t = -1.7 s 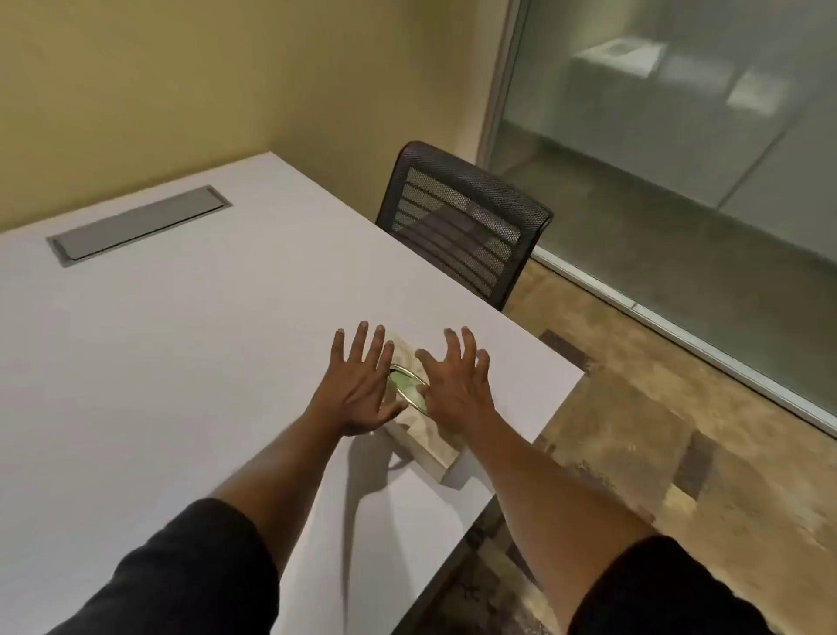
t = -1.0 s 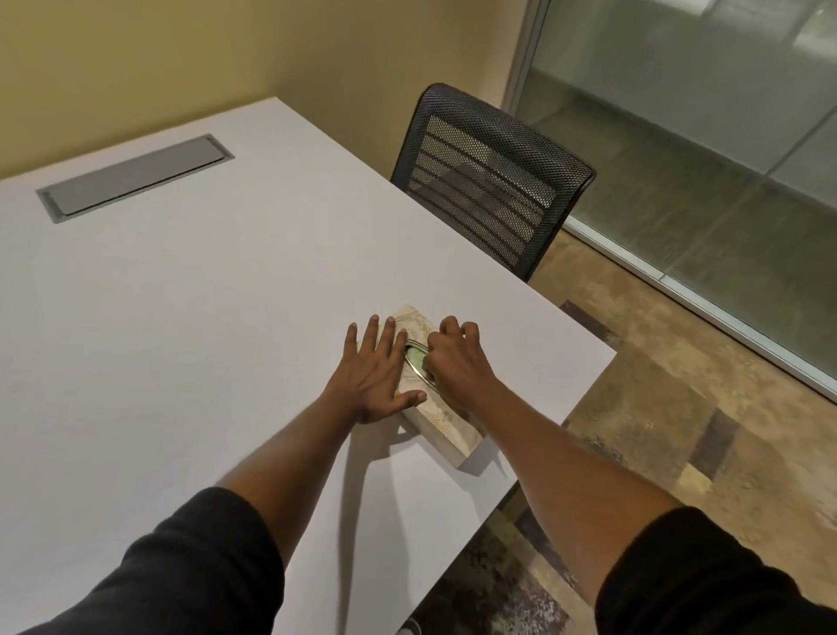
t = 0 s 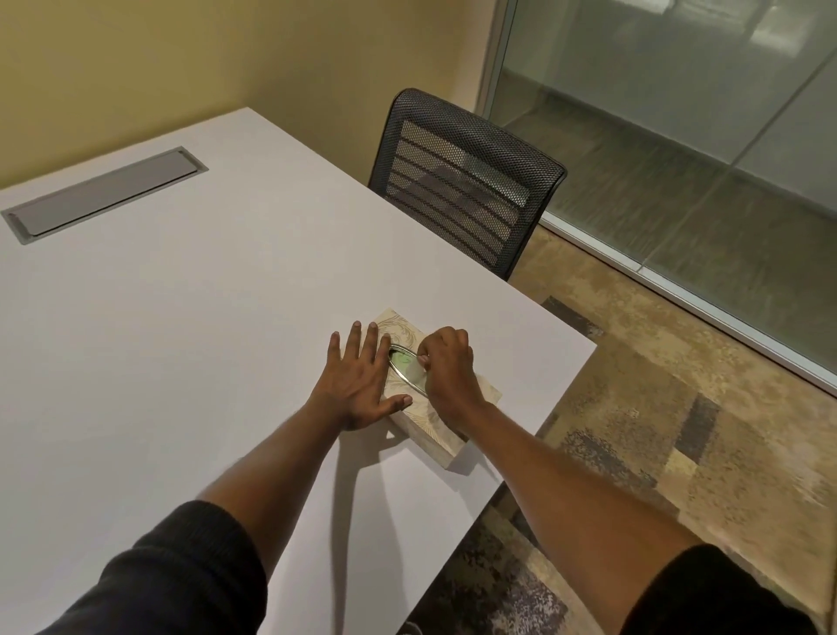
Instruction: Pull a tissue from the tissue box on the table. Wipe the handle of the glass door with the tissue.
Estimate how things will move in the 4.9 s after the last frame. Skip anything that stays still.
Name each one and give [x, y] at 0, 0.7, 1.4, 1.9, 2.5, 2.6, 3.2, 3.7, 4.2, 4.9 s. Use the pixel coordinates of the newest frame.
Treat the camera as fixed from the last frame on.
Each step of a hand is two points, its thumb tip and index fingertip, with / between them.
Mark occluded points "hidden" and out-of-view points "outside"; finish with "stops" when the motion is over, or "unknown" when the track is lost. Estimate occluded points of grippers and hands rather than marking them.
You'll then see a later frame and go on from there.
white paper tissue: hidden [559, 325] outside hidden hidden hidden hidden hidden hidden hidden
left hand: [412, 393]/[383, 335] [504, 382]/[479, 306] outside unknown
right hand: [426, 357]/[420, 358] [604, 297]/[600, 304] unknown

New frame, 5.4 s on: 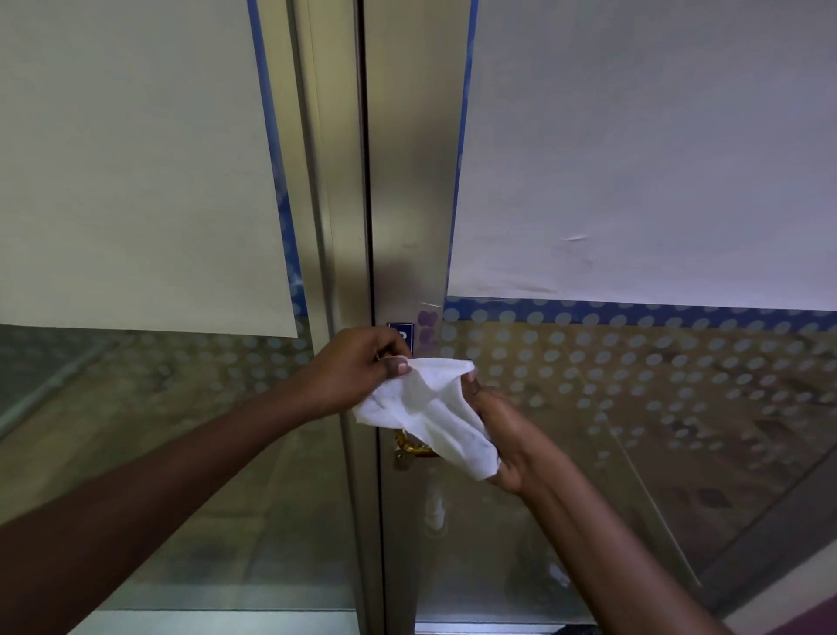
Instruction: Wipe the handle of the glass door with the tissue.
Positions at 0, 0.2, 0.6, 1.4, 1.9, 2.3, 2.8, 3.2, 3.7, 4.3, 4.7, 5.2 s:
white paper tissue: [432, 408] [451, 395] [515, 352] [432, 309] [433, 322] [455, 331] [447, 309] [420, 334] [427, 367] [426, 327] [428, 362] [420, 334]
left hand: [404, 362]/[410, 364] [421, 349]/[415, 345] [397, 320]/[392, 286] [409, 366]/[378, 280] [415, 380]/[378, 281] stops
right hand: [460, 382]/[453, 393] [493, 348]/[429, 366] [464, 353]/[481, 345] [407, 342]/[406, 316] [419, 346]/[417, 329] [468, 366]/[459, 320] [425, 348]/[415, 325] [422, 350]/[415, 339] [440, 378]/[427, 361] [439, 341]/[426, 318] [436, 365]/[422, 348] [432, 339]/[415, 318]

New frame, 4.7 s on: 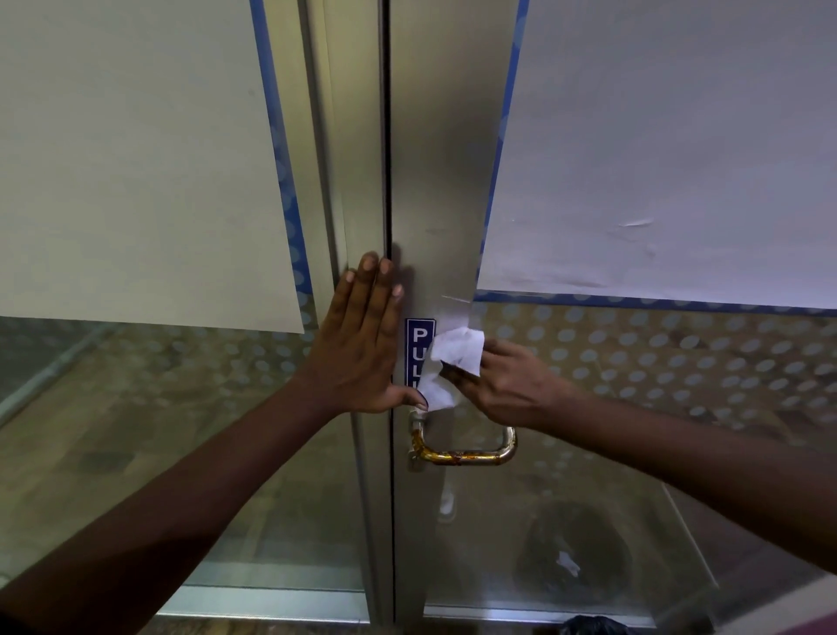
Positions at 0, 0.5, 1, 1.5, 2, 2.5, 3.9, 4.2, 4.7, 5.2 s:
white paper tissue: [451, 363] [443, 332] [440, 334] [444, 358] [439, 341] [436, 362] [490, 444] [477, 428] [422, 404] [428, 429]
left hand: [437, 392]/[399, 270] [437, 386]/[400, 271] [434, 383]/[401, 271] [436, 384]/[401, 271] [435, 382]/[401, 272] [430, 385]/[399, 272] [403, 405]/[396, 315] [418, 451]/[402, 332] [389, 466]/[388, 367] [393, 472]/[388, 367]
right hand: [460, 366]/[444, 346] [457, 338]/[438, 313] [455, 345]/[438, 316] [456, 369]/[440, 348] [452, 357]/[436, 329] [447, 372]/[434, 349] [549, 457]/[506, 421] [479, 417]/[462, 432] [414, 448]/[413, 434] [430, 475]/[422, 457]

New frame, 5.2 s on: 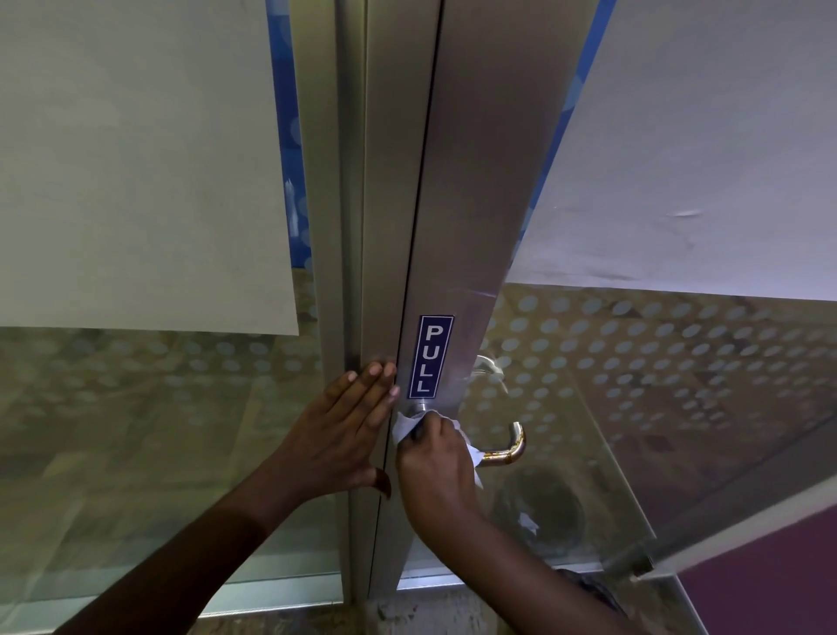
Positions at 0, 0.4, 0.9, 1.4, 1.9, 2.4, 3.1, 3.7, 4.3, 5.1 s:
white paper tissue: [432, 429] [423, 437] [426, 452] [449, 457] [475, 451] [531, 445] [532, 476] [499, 465] [524, 442] [535, 427]
left hand: [394, 477]/[389, 366] [396, 466]/[387, 361] [406, 460]/[389, 360] [408, 464]/[385, 358] [408, 467]/[387, 356] [411, 467]/[387, 358] [404, 474]/[386, 359] [406, 472]/[382, 358] [416, 449]/[384, 358] [419, 444]/[388, 360]
right hand: [437, 479]/[427, 460] [430, 454]/[430, 454] [445, 451]/[428, 431] [459, 458]/[446, 447] [477, 459]/[464, 445] [524, 430]/[516, 427] [516, 487]/[514, 484] [482, 461]/[472, 462] [514, 435]/[505, 435] [541, 436]/[531, 419]

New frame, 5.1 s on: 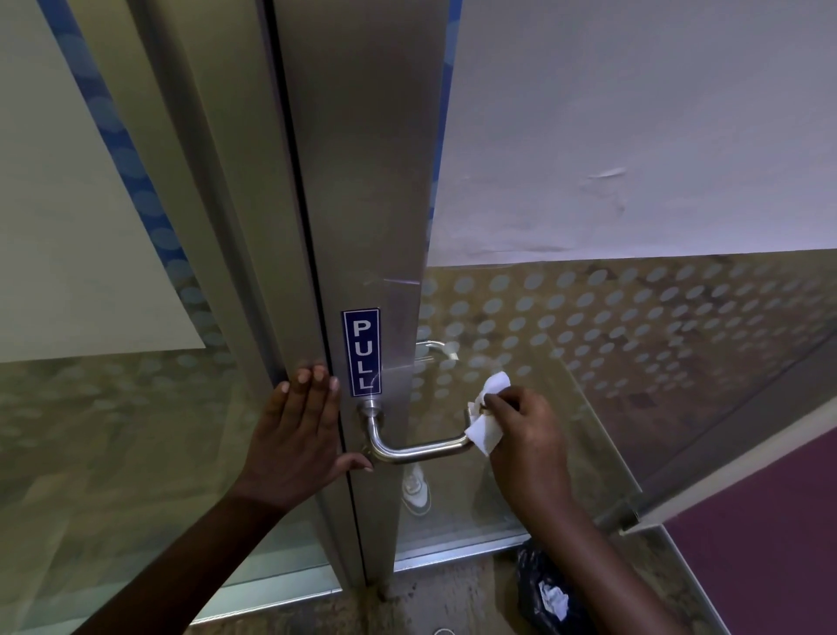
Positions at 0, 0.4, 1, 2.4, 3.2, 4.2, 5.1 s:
white paper tissue: [488, 412] [463, 417] [442, 455] [473, 434] [361, 464] [459, 457] [433, 456]
left hand: [372, 441]/[324, 360] [373, 443]/[324, 360] [378, 445]/[325, 363] [378, 446]/[326, 362] [360, 461]/[329, 369] stops
right hand: [495, 420]/[483, 404] [485, 456]/[457, 421] [463, 476]/[435, 449] [468, 447]/[464, 422] [365, 474]/[351, 463] [451, 469]/[459, 435] [445, 480]/[441, 467]

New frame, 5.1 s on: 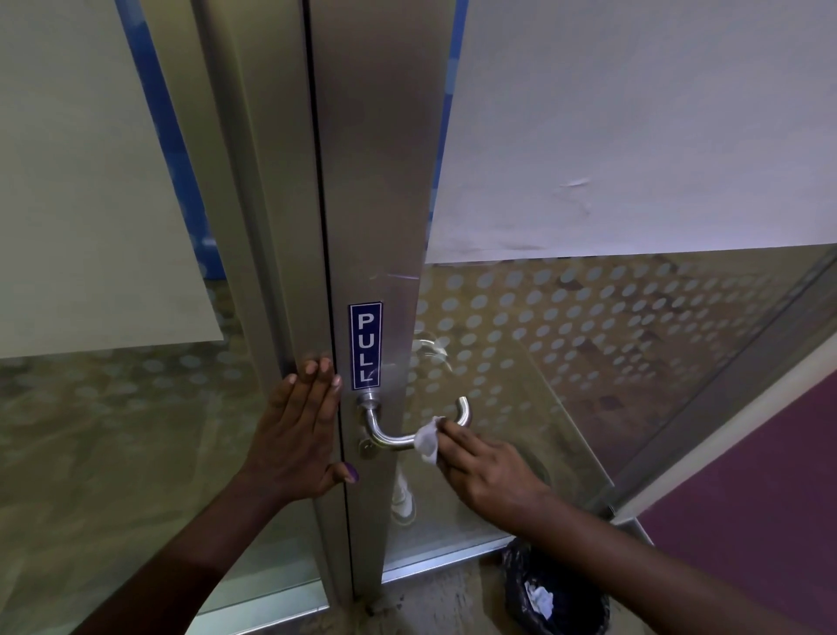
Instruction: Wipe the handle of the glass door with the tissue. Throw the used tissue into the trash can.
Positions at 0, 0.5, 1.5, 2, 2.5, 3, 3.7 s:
white paper tissue: [430, 440] [487, 396] [499, 479] [521, 489] [609, 490] [668, 509] [607, 564]
left hand: [366, 448]/[335, 360] [367, 450]/[334, 362] [385, 450]/[336, 365] [483, 493]/[440, 389] [604, 498]/[559, 403] [672, 516]/[628, 443] [614, 561]/[582, 516]
right hand: [443, 461]/[438, 451] [520, 414]/[482, 392] [527, 481]/[495, 470] [531, 488]/[523, 480] [606, 469]/[632, 493] [658, 504]/[675, 508] [608, 563]/[611, 565]

